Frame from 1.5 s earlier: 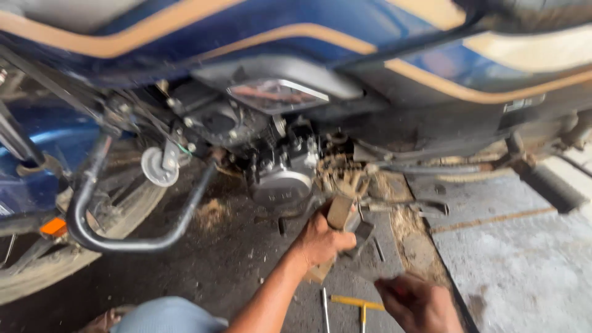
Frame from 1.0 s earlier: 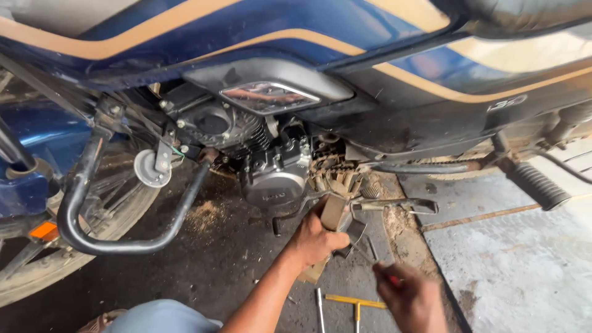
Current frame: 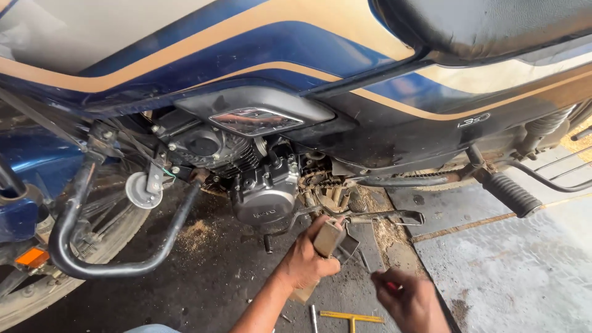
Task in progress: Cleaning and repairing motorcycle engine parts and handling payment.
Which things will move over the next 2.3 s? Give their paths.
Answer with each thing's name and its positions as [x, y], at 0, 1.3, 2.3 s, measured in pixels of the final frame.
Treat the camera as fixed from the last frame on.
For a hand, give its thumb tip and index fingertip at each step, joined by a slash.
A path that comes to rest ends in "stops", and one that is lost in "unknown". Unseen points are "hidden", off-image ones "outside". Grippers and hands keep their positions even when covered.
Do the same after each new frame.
metal sprocket cover: [330, 250] [313, 244] [308, 245]
red-handled screwdriver: [387, 282] [370, 289] [357, 294]
left hand: [336, 267]/[341, 222] [312, 250]/[315, 223] [307, 250]/[307, 225]
right hand: [379, 286]/[381, 280] [364, 297]/[363, 290] [347, 303]/[352, 308]

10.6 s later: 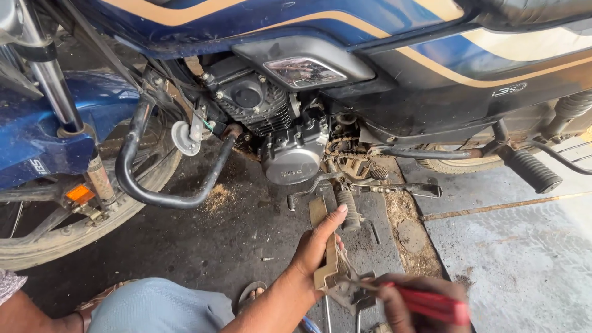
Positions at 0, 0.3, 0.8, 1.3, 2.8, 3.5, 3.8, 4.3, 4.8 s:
metal sprocket cover: [337, 265] [336, 269] [337, 268] [335, 264] [335, 263] [344, 244] [351, 236] [357, 236] [283, 197]
red-handled screwdriver: [404, 297] [406, 297] [409, 309] [390, 312] [410, 308] [409, 299] [399, 298] [382, 299] [485, 261]
left hand: [340, 211]/[339, 231] [337, 208]/[335, 231] [327, 204]/[331, 220] [324, 198]/[329, 207] [318, 192]/[331, 212] [336, 275]/[353, 224] [321, 278]/[353, 211] [338, 256]/[351, 203] [303, 192]/[287, 170]
right hand: [391, 288]/[410, 280] [391, 288]/[412, 281] [392, 308]/[384, 293] [386, 324]/[391, 324] [418, 317]/[438, 314] [422, 300]/[419, 293] [427, 301]/[415, 299] [379, 313]/[372, 310] [463, 258]/[466, 253]

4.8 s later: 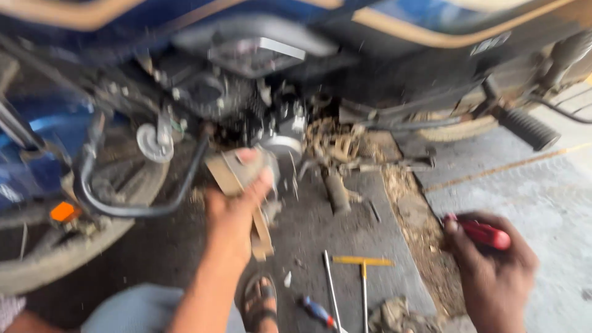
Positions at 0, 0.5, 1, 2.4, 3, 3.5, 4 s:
metal sprocket cover: [252, 190] [246, 190] [244, 189] [253, 187] [250, 189] [269, 192] [277, 191]
red-handled screwdriver: [470, 228] [357, 188] [359, 214] [346, 195] [368, 197] [359, 221] [391, 278]
left hand: [271, 182]/[254, 161] [260, 174]/[248, 160] [258, 175]/[247, 161] [267, 170]/[255, 161] [262, 171]/[251, 161] [237, 171]/[259, 157] [223, 176]/[251, 145]
right hand: [447, 228]/[450, 223] [363, 194]/[362, 186] [368, 218]/[365, 211] [352, 198]/[349, 194] [372, 196]/[370, 194] [367, 229]/[366, 221] [409, 281]/[404, 274]

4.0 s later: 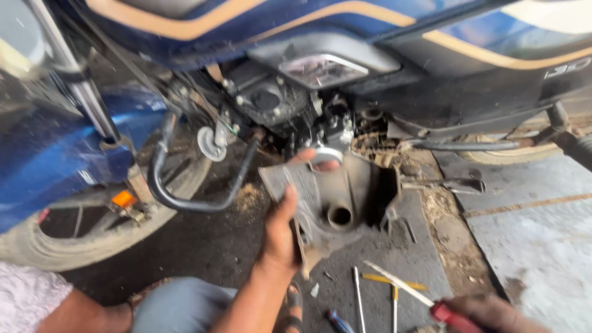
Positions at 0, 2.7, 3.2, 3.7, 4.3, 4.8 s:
metal sprocket cover: [333, 203] [343, 221] [354, 235] [436, 307] [507, 287] outside
red-handled screwdriver: [435, 306] hidden [479, 255] [498, 329] [502, 332] outside
left hand: [285, 184]/[310, 156] [332, 205]/[325, 180] [391, 234]/[369, 193] outside [479, 313]/[481, 313] outside

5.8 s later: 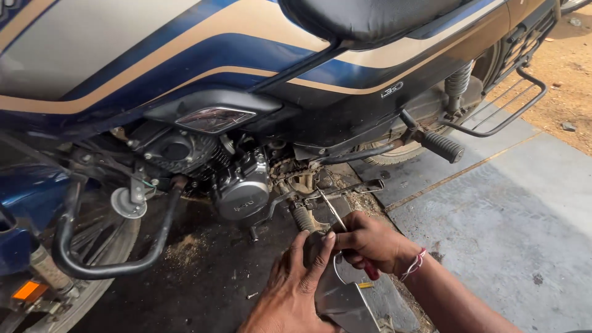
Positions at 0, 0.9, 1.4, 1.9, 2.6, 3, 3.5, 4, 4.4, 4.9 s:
metal sprocket cover: [339, 289] [315, 264] [308, 256] [305, 256] [298, 255] stops
red-handled screwdriver: [352, 239] [350, 249] [357, 228] [340, 234] [336, 247] [337, 245] [343, 251] [336, 244] stops
left hand: outside/[329, 234] [316, 301]/[300, 241] [311, 285]/[298, 231] [298, 284]/[298, 229] [286, 282]/[295, 227] [289, 283]/[296, 225] [287, 283]/[294, 224] [288, 281]/[295, 224] [291, 283]/[295, 225] [286, 280]/[294, 222]
right hand: [328, 240]/[341, 250] [333, 236]/[333, 245] [357, 226]/[355, 226] [342, 239]/[342, 238] [337, 245]/[339, 246] [333, 250]/[336, 250] [331, 251]/[331, 245] [331, 243]/[330, 239] stops

